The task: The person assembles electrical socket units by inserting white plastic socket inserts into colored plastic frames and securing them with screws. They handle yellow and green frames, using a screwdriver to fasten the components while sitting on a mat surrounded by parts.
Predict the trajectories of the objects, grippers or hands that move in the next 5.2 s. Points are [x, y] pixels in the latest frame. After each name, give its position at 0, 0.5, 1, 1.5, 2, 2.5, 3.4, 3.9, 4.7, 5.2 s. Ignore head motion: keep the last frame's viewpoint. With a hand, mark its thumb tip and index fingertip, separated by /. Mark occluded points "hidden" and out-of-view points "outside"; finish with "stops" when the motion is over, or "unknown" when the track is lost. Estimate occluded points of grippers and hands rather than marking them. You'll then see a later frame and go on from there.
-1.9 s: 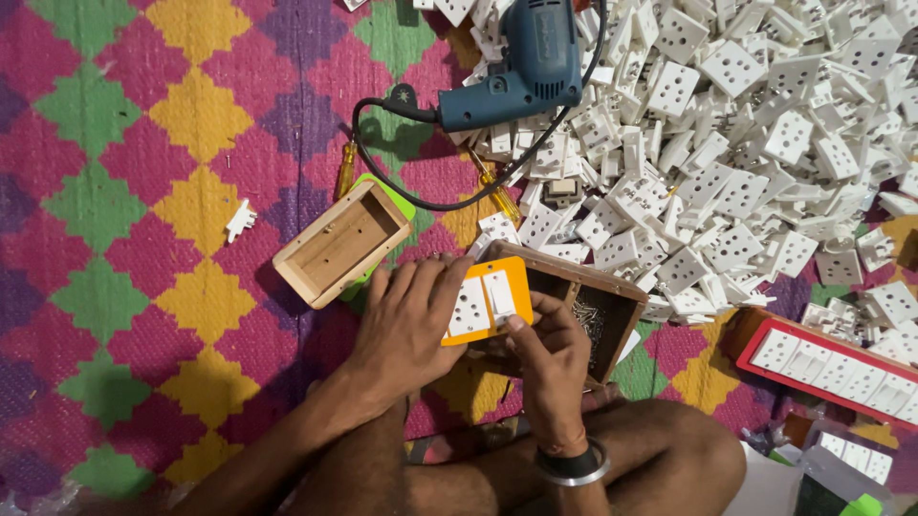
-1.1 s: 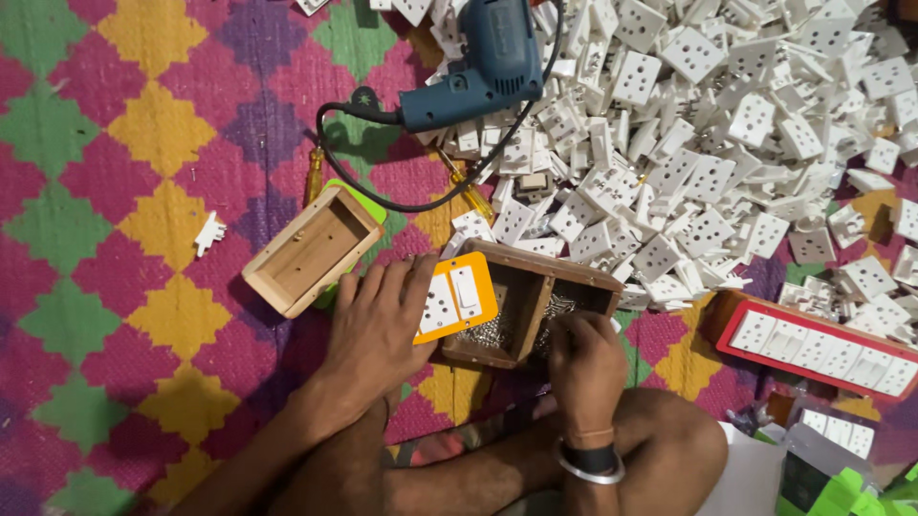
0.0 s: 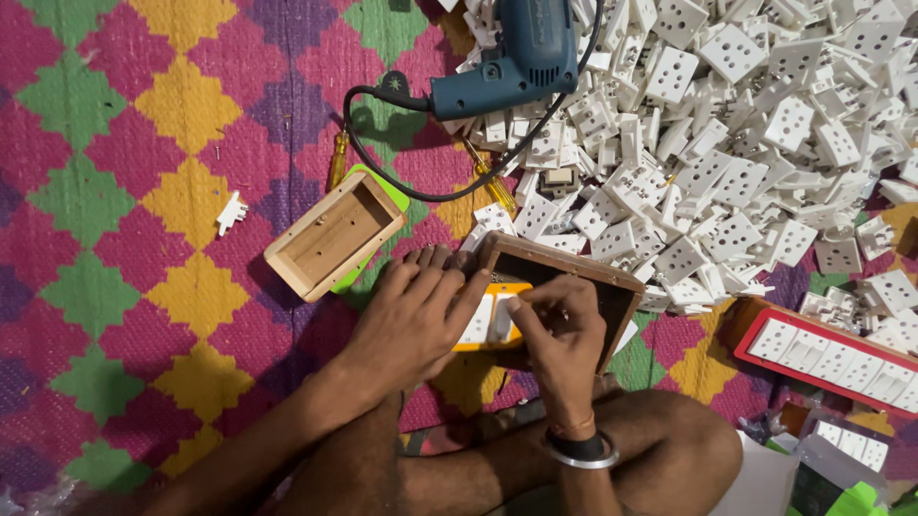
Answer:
yellow faceplate with sockets and switch: [473, 318] [479, 320] [483, 312] [442, 302] [438, 307] [445, 313] [430, 304] [307, 281] [300, 283] [343, 288]
left hand: [443, 336]/[477, 264] [455, 339]/[479, 265] [474, 360]/[505, 337] [438, 310]/[453, 262] [425, 300]/[444, 259] [432, 307]/[460, 264] [403, 282]/[451, 262] [259, 276]/[313, 250] [243, 262]/[289, 228] [312, 267]/[358, 240]
right hand: [516, 301]/[528, 294] [510, 303]/[521, 280] [530, 303]/[522, 278] [491, 326]/[492, 305] [497, 313]/[497, 302] [501, 300]/[498, 293] [475, 323]/[495, 269] [332, 146]/[319, 136] unknown

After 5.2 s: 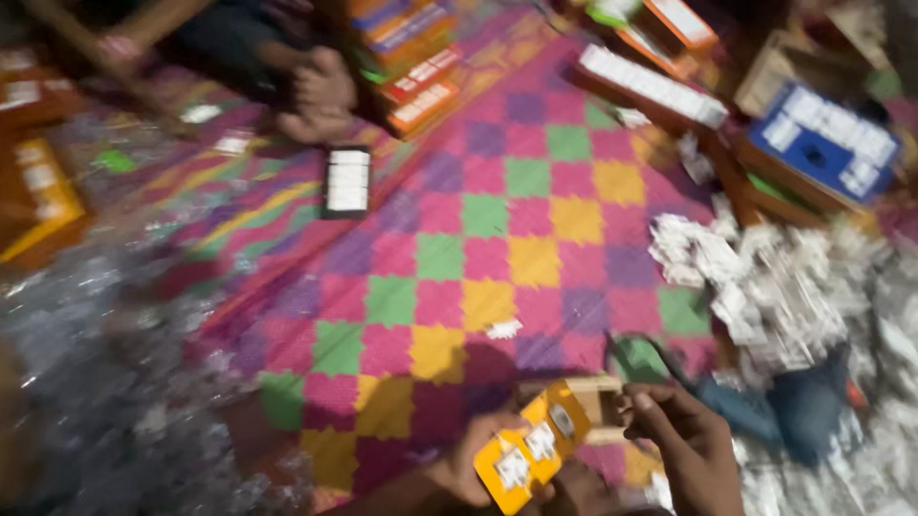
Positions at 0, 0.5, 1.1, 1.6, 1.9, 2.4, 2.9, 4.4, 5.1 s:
yellow faceplate with sockets and switch: [531, 447] [568, 498] outside outside outside outside outside [507, 268] [496, 272]
light wooden socket box: [588, 409] [588, 409] [588, 409] [588, 409] [588, 409] [588, 409] [588, 409] [514, 282] [505, 292]
green plastic faceplate: [616, 418] [616, 418] [616, 418] [616, 418] [616, 418] [616, 418] [616, 418] [616, 418] outside
left hand: [528, 416]/[565, 426] [563, 475]/[594, 458] outside/[623, 505] outside outside outside outside [530, 300]/[538, 250] outside/[630, 470]
right hand: [639, 393]/[625, 388] outside outside outside outside outside outside outside outside

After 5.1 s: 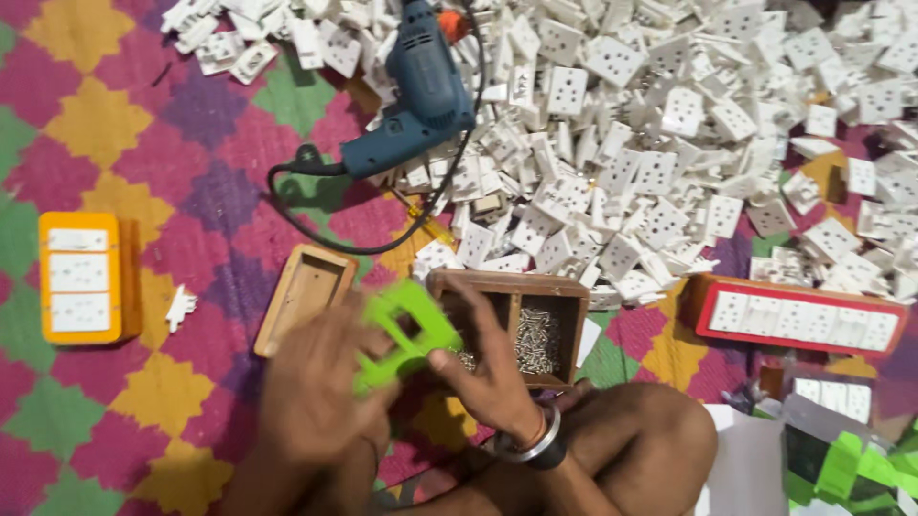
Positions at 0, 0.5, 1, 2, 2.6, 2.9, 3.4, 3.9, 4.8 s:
green plastic faceplate: [397, 337] [374, 311] [412, 284] [389, 308] [401, 300] [405, 300] [408, 302] [398, 297] [408, 295]
white socket insert: hidden hidden [446, 298] [367, 336] [375, 335] [386, 332] [386, 323] [376, 317] [388, 316]
white socket insert: hidden hidden hidden hidden [421, 312] [427, 298] [421, 289] [407, 289] [418, 286]
left hand: [394, 381]/[356, 291] [316, 313]/[344, 272] [347, 291]/[396, 257] [353, 323]/[369, 289] [369, 316]/[384, 288] [375, 312]/[392, 281] [393, 303]/[398, 277] [381, 292]/[386, 263] [391, 290]/[402, 264]
right hand: [436, 348]/[446, 300] [468, 214]/[493, 185] [469, 315]/[461, 271] [486, 239]/[501, 234] [451, 325]/[449, 308] [447, 315]/[444, 314] [416, 307]/[429, 290] [436, 308]/[440, 291] [424, 306]/[414, 299]

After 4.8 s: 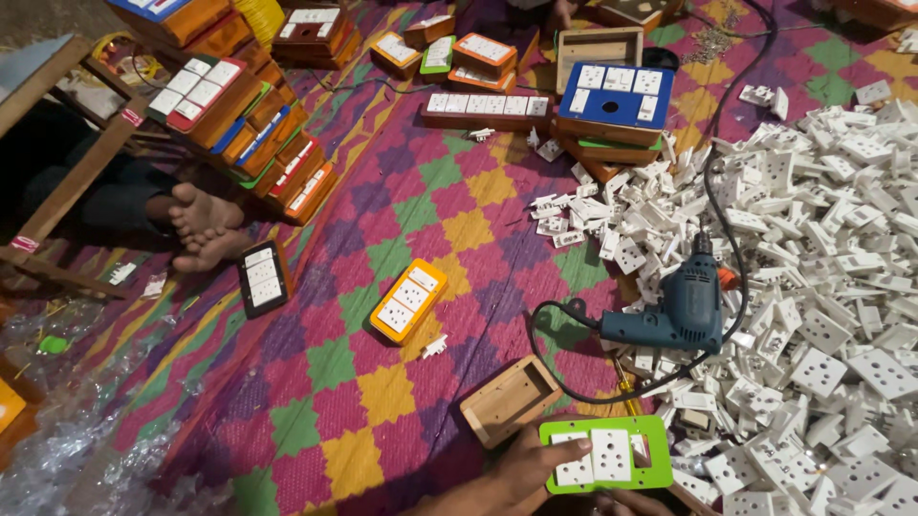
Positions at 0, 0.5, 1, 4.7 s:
green plastic faceplate: [605, 454] [607, 455] [605, 442] [622, 469]
left hand: [590, 442]/[605, 428] [587, 442]/[602, 427] [572, 421]/[606, 416] [588, 444]/[605, 438]
right hand: [594, 478]/[588, 465] [580, 477]/[577, 465] [603, 510]/[605, 495] [608, 488]/[611, 478]

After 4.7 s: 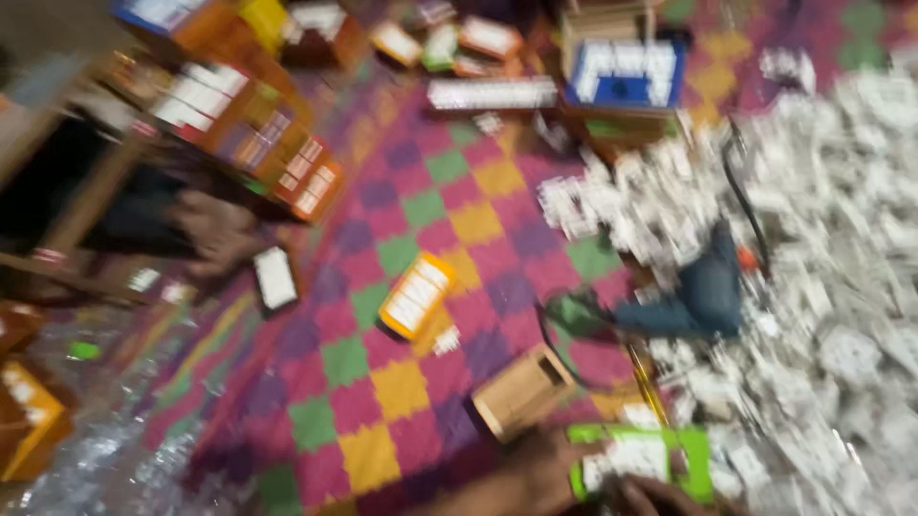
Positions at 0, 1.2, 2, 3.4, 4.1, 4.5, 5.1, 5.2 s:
green plastic faceplate: [640, 462] [645, 484] [605, 456] [632, 468] [640, 475] [624, 448] [625, 461] [628, 471]
white socket insert: [602, 462] [601, 484] [571, 465] [595, 470] [597, 473] [586, 454] [588, 464] [593, 471]
white socket insert: [644, 457] [650, 483] [610, 459] [638, 468] [641, 474] [627, 448] [629, 460] [636, 471]
left hand: [604, 437]/[623, 430] [591, 456]/[633, 445] [555, 438]/[590, 431] [587, 443]/[621, 436] [592, 441]/[630, 442] [580, 419]/[620, 421] [584, 433]/[619, 430] [588, 441]/[619, 436]
right hand: [627, 479]/[630, 469] [627, 495]/[653, 498] outside [636, 496]/[649, 493] [637, 483]/[680, 443] [673, 471]/[708, 445] [690, 472]/[704, 452] [700, 479]/[713, 461]

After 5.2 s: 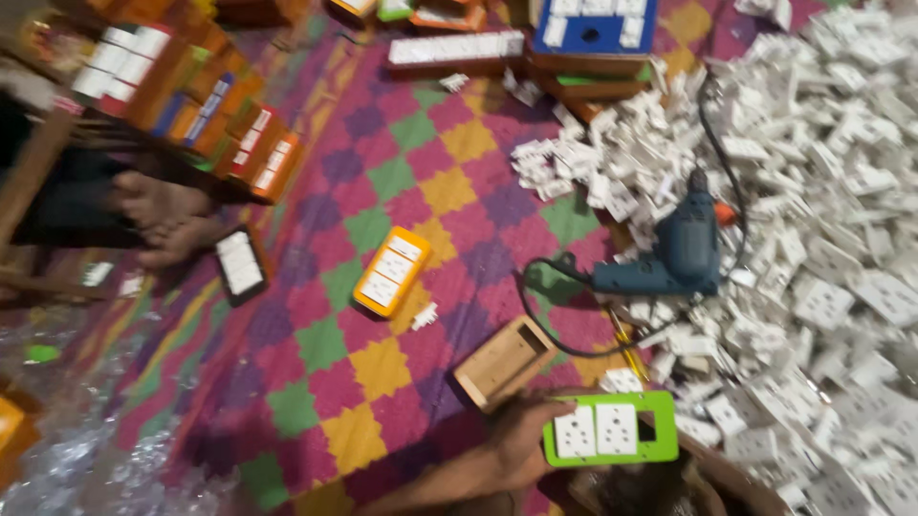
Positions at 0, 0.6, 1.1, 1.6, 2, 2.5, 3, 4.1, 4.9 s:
green plastic faceplate: [610, 429] [617, 456] [619, 442] [617, 450] [616, 437] [611, 448] [594, 449] [577, 410] [583, 415]
white socket insert: [575, 431] [582, 456] [583, 451] [581, 455] [577, 437] [583, 442] hidden [540, 425] [551, 430]
white socket insert: [617, 429] [621, 457] [626, 442] [622, 455] [620, 437] [624, 440] [601, 454] [576, 408] [588, 417]
left hand: [569, 403]/[600, 395] [587, 438]/[620, 423] [585, 448]/[607, 421] [585, 444]/[604, 406] [578, 411]/[595, 393] [589, 515]/[640, 467] [571, 455]/[595, 433] [527, 385]/[566, 398] [539, 391]/[577, 408]
right hand: [679, 430]/[691, 411] [640, 465]/[641, 449] [629, 429]/[655, 423] [624, 421]/[669, 409] [656, 423]/[669, 393] [682, 452]/[671, 424] [689, 452]/[668, 431] [613, 475]/[615, 462] [602, 445]/[598, 444]

